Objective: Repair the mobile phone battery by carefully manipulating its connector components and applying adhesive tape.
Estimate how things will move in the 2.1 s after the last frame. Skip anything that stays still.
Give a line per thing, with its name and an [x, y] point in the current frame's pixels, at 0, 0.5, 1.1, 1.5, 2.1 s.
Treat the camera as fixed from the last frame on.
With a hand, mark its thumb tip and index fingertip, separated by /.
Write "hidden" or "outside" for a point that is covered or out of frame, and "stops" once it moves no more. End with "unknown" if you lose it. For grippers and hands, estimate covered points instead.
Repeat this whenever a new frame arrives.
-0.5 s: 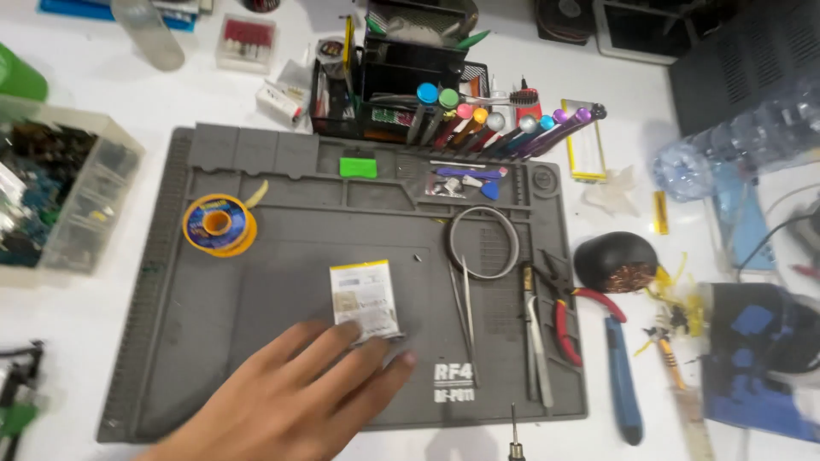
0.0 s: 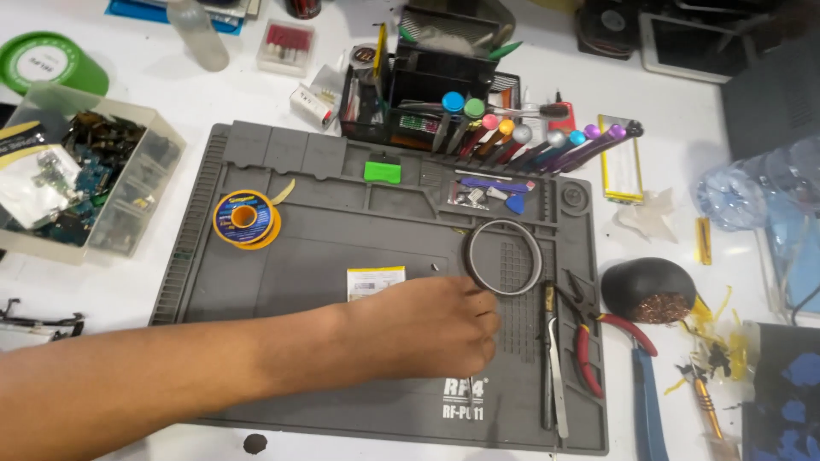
metal tweezers: [470, 382] [346, 304] [346, 344] [338, 337] [347, 345]
black-handled soldering iron: hidden [488, 449] [440, 425] stops
left hand: [457, 323]/[451, 342] [373, 331]/[377, 321] [351, 349]/[358, 345] [350, 344]/[355, 343] [351, 353]/[360, 345]

